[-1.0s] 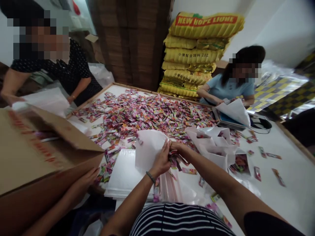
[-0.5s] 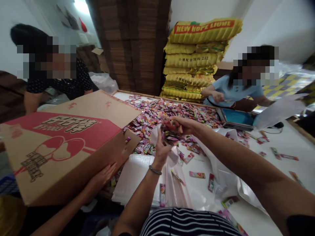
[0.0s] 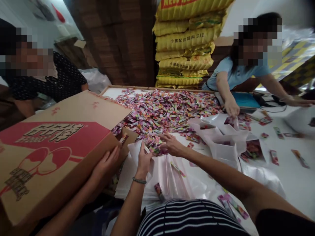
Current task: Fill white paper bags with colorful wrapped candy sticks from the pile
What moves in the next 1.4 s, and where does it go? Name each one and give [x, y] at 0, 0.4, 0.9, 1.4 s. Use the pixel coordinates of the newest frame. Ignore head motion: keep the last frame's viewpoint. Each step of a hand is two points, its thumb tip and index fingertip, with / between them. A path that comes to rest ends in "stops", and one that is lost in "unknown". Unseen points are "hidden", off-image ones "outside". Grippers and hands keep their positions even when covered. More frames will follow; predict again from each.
white paper bag: [139, 159] [148, 148] [155, 158] [157, 154]
left hand: [153, 151]/[144, 138] [153, 146]/[146, 131] [158, 148]/[151, 131] [157, 148]/[149, 130]
right hand: [167, 150]/[161, 148] [166, 149]/[165, 136] [174, 141]/[174, 138] [177, 136]/[173, 137]

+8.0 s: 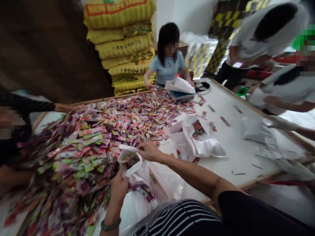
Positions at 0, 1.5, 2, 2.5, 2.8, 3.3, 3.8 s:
white paper bag: [136, 169] [170, 107] [171, 115] [172, 120] stops
white paper bag: [194, 134] [194, 134] [194, 134] [203, 127] [201, 132] [201, 108] [191, 119]
right hand: [138, 150]/[138, 152] [188, 107]/[184, 108] [185, 141]/[186, 131] [223, 132]/[213, 130] [215, 127]/[207, 126] [216, 94]/[212, 93] [193, 136]/[195, 127]

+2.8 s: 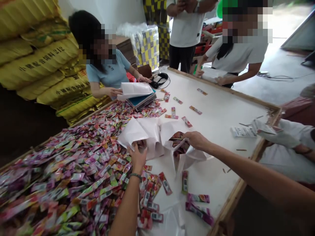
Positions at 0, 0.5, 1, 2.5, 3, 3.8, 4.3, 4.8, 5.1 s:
white paper bag: [180, 143] [166, 118] [162, 134] stops
handful of wrapped candy sticks: hidden hidden hidden hidden hidden [132, 210] outside outside outside
left hand: [145, 149]/[134, 142] [149, 170]/[141, 161] outside outside outside outside outside outside outside
right hand: [190, 140]/[182, 141] [173, 102]/[168, 100] [170, 168]/[169, 151] outside [124, 226]/[119, 202] [134, 212]/[127, 197] outside unknown

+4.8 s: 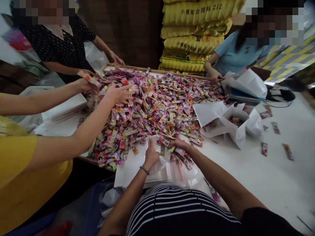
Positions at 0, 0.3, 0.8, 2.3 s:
white paper bag: [150, 161] [148, 155] [150, 139] [139, 158]
handful of wrapped candy sticks: [170, 139] [165, 142] [168, 133] [140, 149]
left hand: [157, 152]/[153, 137] [162, 151]/[157, 136] [170, 145]/[163, 126] [129, 153]/[116, 141]

